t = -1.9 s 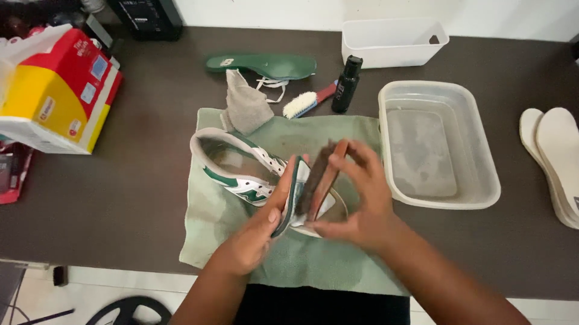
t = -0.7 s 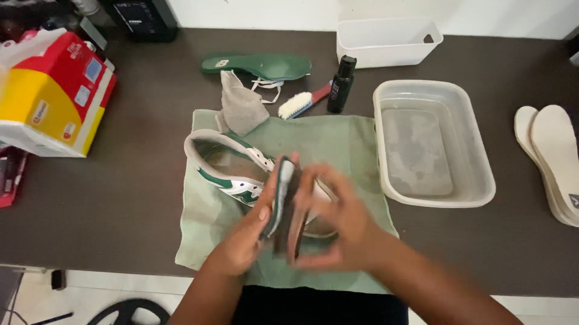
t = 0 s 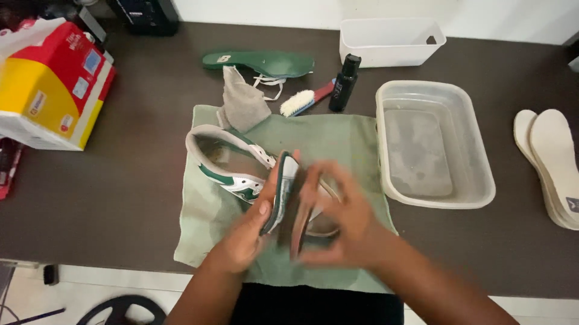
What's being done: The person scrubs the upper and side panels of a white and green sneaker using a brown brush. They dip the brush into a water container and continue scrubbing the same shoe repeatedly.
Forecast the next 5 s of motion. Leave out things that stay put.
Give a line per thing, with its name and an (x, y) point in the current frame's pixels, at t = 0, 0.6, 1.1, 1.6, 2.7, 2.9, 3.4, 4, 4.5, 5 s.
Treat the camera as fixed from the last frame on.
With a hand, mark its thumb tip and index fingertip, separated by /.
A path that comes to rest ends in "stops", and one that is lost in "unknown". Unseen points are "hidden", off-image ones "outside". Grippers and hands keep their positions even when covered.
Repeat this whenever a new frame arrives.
brown wooden shoe brush: (300, 214) (320, 177) (285, 230) (296, 198) (303, 194) (272, 249) (295, 211) (271, 246) (309, 182) (287, 215)
left hand: (267, 200)/(288, 157) (268, 197)/(289, 155) (267, 210)/(280, 170) (266, 215)/(269, 177) (267, 205)/(290, 156) (261, 207)/(290, 157) (267, 206)/(299, 160) (259, 209)/(286, 158) (258, 206)/(285, 159) (258, 204)/(283, 156)
right hand: (295, 251)/(306, 190) (304, 227)/(323, 165) (291, 267)/(291, 206) (291, 251)/(300, 181) (287, 254)/(303, 183) (278, 294)/(277, 228) (287, 261)/(298, 196) (278, 283)/(273, 229) (291, 239)/(316, 170) (280, 257)/(296, 188)

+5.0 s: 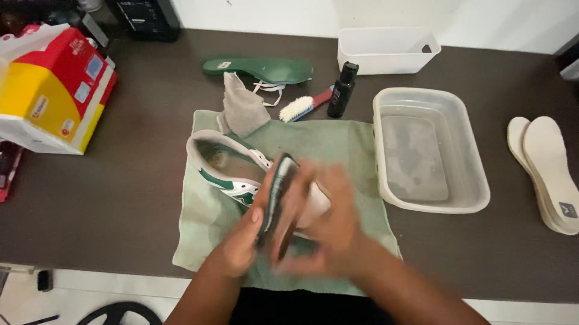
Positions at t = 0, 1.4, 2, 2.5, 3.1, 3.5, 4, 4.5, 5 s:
brown wooden shoe brush: (287, 218) (313, 187) (312, 191) (295, 204) (303, 184) (312, 166) (273, 238) (297, 203) (303, 198)
right hand: (279, 260)/(295, 192) (295, 233)/(314, 170) (296, 238)/(309, 177) (282, 248)/(302, 185) (286, 240)/(301, 175) (286, 223)/(314, 154) (276, 280)/(277, 215) (286, 254)/(299, 192) (281, 247)/(312, 179)

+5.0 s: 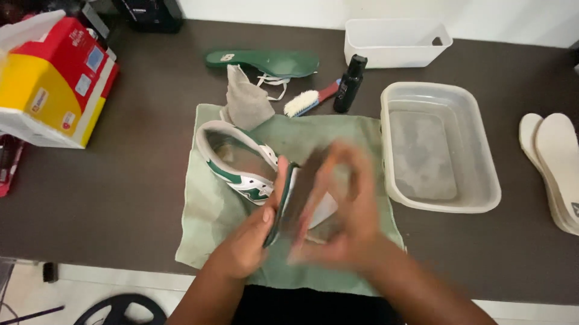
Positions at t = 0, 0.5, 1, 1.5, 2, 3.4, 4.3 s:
brown wooden shoe brush: (309, 197) (275, 249) (318, 177) (278, 248) (309, 203) (302, 210) (319, 190)
left hand: (273, 211)/(286, 162) (279, 219)/(284, 162) (272, 211)/(288, 165) (270, 211)/(289, 160) (273, 214)/(292, 162) (258, 239)/(289, 155) (253, 188)/(286, 178)
right hand: (286, 247)/(320, 178) (279, 287)/(282, 239) (290, 245)/(331, 163) (282, 283)/(284, 232) (291, 254)/(304, 194) (294, 267)/(306, 200) (300, 239)/(333, 167)

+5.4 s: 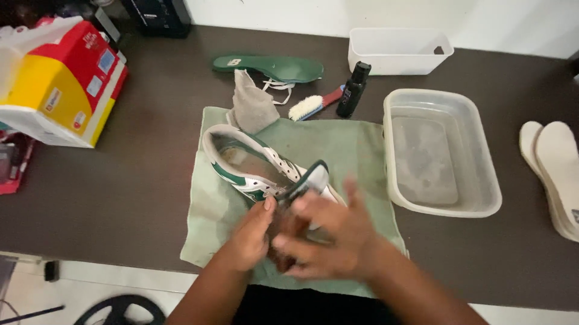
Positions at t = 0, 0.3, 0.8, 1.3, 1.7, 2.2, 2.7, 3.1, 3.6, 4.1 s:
brown wooden shoe brush: (289, 235) (284, 238) (323, 189) (297, 218) (291, 226) (325, 166) (282, 233) (275, 243) (337, 166) (287, 229)
left hand: (270, 200)/(279, 225) (268, 207)/(269, 216) (267, 190)/(301, 182) (258, 186)/(295, 175) (259, 187)/(294, 167) (266, 194)/(298, 159) (240, 208)/(292, 155) (216, 224)/(293, 160) (223, 241)/(306, 166) (222, 244)/(303, 164)
right hand: (285, 267)/(279, 237) (286, 268)/(286, 225) (298, 235)/(317, 189) (292, 252)/(303, 194) (288, 262)/(292, 217) (298, 226)/(329, 154) (279, 272)/(298, 212) (270, 284)/(269, 239) (297, 229)/(338, 157) (281, 262)/(289, 219)

